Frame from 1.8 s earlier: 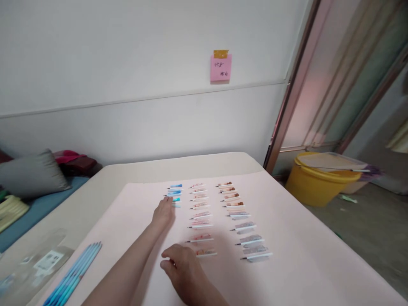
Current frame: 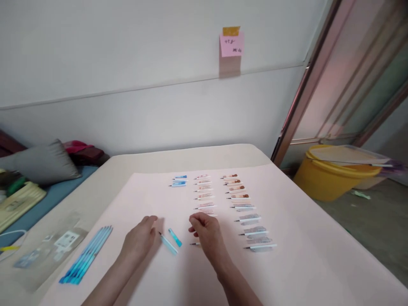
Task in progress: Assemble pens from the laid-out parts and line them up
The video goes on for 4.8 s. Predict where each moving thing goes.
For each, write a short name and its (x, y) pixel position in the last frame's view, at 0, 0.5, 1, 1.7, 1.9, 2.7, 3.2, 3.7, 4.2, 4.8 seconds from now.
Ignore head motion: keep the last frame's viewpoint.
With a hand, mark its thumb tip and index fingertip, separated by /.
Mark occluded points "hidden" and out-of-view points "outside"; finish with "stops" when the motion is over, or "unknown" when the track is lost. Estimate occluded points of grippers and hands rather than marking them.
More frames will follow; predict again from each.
turquoise pen upper barrel: (175, 238) (175, 238) (175, 238) (172, 236) (171, 235) (164, 231) (164, 231) (172, 237) (174, 242) (174, 242)
pale blue pen lower barrel: (168, 247) (168, 247) (168, 247) (168, 247) (168, 247) (168, 247) (168, 247) (168, 247) (170, 249) (164, 255)
left hand: (152, 228)/(159, 220) (159, 212)/(160, 216) (176, 189)/(176, 191) (145, 221)/(142, 219) (147, 225)/(145, 222) (154, 223)/(154, 221) (154, 227)/(157, 220) (153, 237)/(152, 245) (163, 237)/(162, 240) (161, 244)/(161, 243)
right hand: (193, 218)/(189, 222) (186, 230)/(180, 234) (192, 225)/(186, 226) (182, 241)/(178, 241) (180, 241)/(177, 242) (170, 236)/(168, 237) (170, 236)/(166, 236) (181, 243)/(176, 243) (181, 244)/(177, 243) (174, 251)/(171, 252)

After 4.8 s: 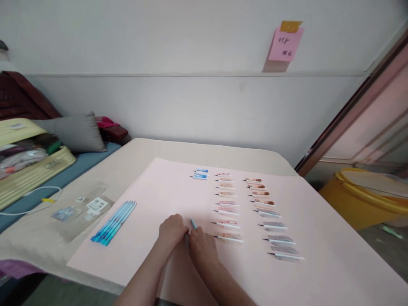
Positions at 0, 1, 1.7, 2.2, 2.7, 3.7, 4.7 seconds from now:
pale blue pen lower barrel: (187, 239) (182, 210) (183, 216) (183, 216) (182, 214) (207, 221) (216, 222)
white pen refill with black tip: hidden (223, 204) (235, 209) (220, 226) (229, 221) (218, 217) (231, 208)
left hand: (184, 229)/(183, 227) (178, 207)/(176, 207) (213, 262)/(218, 262) (204, 226)/(206, 229) (178, 215)/(180, 214) (201, 224)/(200, 226) (207, 227)/(205, 229)
right hand: (197, 238)/(192, 238) (217, 217)/(218, 216) (230, 223)/(228, 219) (212, 231)/(211, 236) (216, 221)/(216, 227) (216, 219)/(217, 220) (224, 210)/(213, 212)

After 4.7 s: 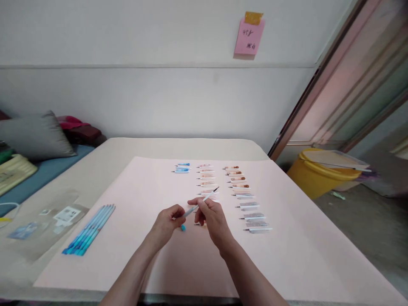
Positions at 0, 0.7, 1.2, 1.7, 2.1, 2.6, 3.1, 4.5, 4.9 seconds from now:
pale blue pen lower barrel: (190, 211) (189, 209) (180, 205) (170, 214) (168, 215) (169, 214) (172, 214) (194, 205) (189, 210)
white pen refill with black tip: (207, 196) (196, 197) (177, 192) (162, 203) (161, 206) (161, 205) (166, 205) (179, 213) (179, 218)
left hand: (185, 217)/(184, 219) (189, 217)/(188, 218) (183, 210)/(186, 206) (157, 197)/(161, 198) (156, 199)/(159, 199) (158, 199)/(160, 200) (164, 201)/(166, 202) (179, 214)/(181, 219) (178, 219)/(181, 224)
right hand: (199, 198)/(190, 202) (191, 203)/(186, 205) (181, 216)/(179, 219) (178, 224)/(175, 228) (175, 222)/(175, 231) (174, 220)/(175, 228) (177, 219)/(176, 221) (198, 202)/(201, 207) (196, 202)/(199, 207)

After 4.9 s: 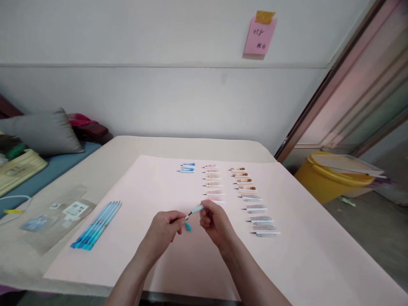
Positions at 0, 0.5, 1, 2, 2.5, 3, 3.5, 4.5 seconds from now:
turquoise pen upper barrel: (187, 226) hidden hidden (183, 220) (170, 222) (170, 227) (174, 220) (178, 218)
pale blue pen lower barrel: (198, 209) (193, 211) (185, 220) (156, 207) (149, 209) (154, 205) (161, 205) (166, 201)
white pen refill with black tip: (186, 218) (183, 224) (179, 232) (152, 223) (151, 218) (161, 216) hidden hidden
left hand: (185, 218)/(188, 223) (188, 210)/(189, 222) (186, 207)/(188, 219) (159, 202)/(160, 203) (152, 201)/(151, 200) (153, 199)/(152, 199) (161, 199)/(162, 201) (165, 197)/(169, 200)
right hand: (203, 202)/(206, 207) (189, 211)/(193, 218) (191, 207)/(194, 213) (186, 221)/(186, 221) (174, 228)/(175, 232) (177, 234)/(177, 239) (180, 226)/(178, 231) (184, 221)/(181, 226)

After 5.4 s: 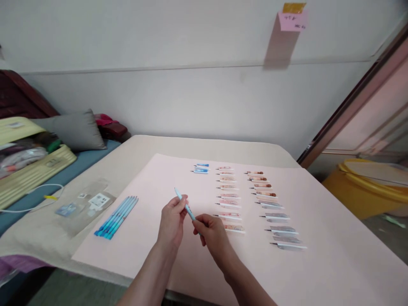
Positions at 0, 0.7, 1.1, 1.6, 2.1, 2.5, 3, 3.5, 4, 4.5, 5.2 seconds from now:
turquoise pen upper barrel: (193, 218) (195, 217) (196, 219) (196, 221) (195, 224) (195, 223) (193, 217) (180, 219) hidden hidden (118, 231)
pale blue pen lower barrel: (182, 199) (184, 198) (185, 198) (185, 199) (185, 200) (181, 200) (181, 198) (178, 195) (141, 203) (136, 203) (133, 210)
left hand: (186, 197)/(187, 197) (187, 196)/(187, 194) (188, 197)/(187, 193) (187, 197)/(185, 192) (188, 198)/(183, 194) (183, 197)/(179, 193) (186, 199)/(183, 192) (182, 198)/(181, 190) (139, 209)/(140, 210) (134, 210)/(132, 211) (183, 211)/(186, 216)
right hand: (195, 221)/(194, 229) (196, 220)/(195, 228) (196, 219)/(195, 226) (196, 219)/(194, 224) (195, 219)/(192, 224) (201, 211)/(194, 222) (195, 227)/(193, 224) (194, 227)/(192, 222) (196, 225)/(195, 221) (200, 223)/(198, 220) (195, 229)/(193, 227)

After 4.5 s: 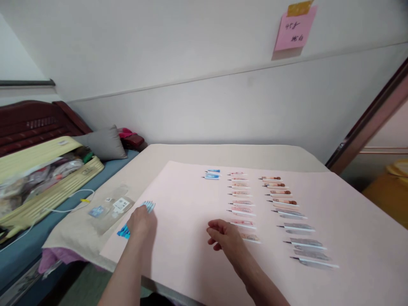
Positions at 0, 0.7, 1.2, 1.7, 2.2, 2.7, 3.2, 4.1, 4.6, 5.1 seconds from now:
blue pen upper barrel: (213, 175) (213, 175) (213, 175) (213, 175) (210, 178) (206, 182) (201, 213) (204, 214) (208, 217) (208, 217)
pale blue pen lower barrel: (212, 178) (212, 178) (212, 178) (212, 178) (208, 182) (205, 185) (198, 215) (198, 220) (199, 224) (208, 233)
white pen refill with black tip: (210, 177) (210, 177) (210, 177) (210, 177) (206, 177) (204, 183) (197, 212) (197, 218) (198, 222) (208, 228)
left hand: (150, 214)/(148, 215) (193, 216)/(197, 221) (190, 209)/(190, 215) (190, 204)/(189, 209) (187, 203)/(188, 209) (185, 202)/(185, 207) (175, 197)/(176, 203) (177, 198)/(178, 204) (177, 199)/(178, 204) (183, 203)/(184, 209)
right hand: (209, 229)/(208, 226) (205, 235)/(203, 233) (213, 236)/(210, 235) (216, 193)/(214, 194) (210, 178)/(209, 177) (210, 185)/(208, 183) (204, 215)/(201, 214) (205, 223)/(206, 223) (205, 228)/(206, 228) (213, 240)/(212, 240)

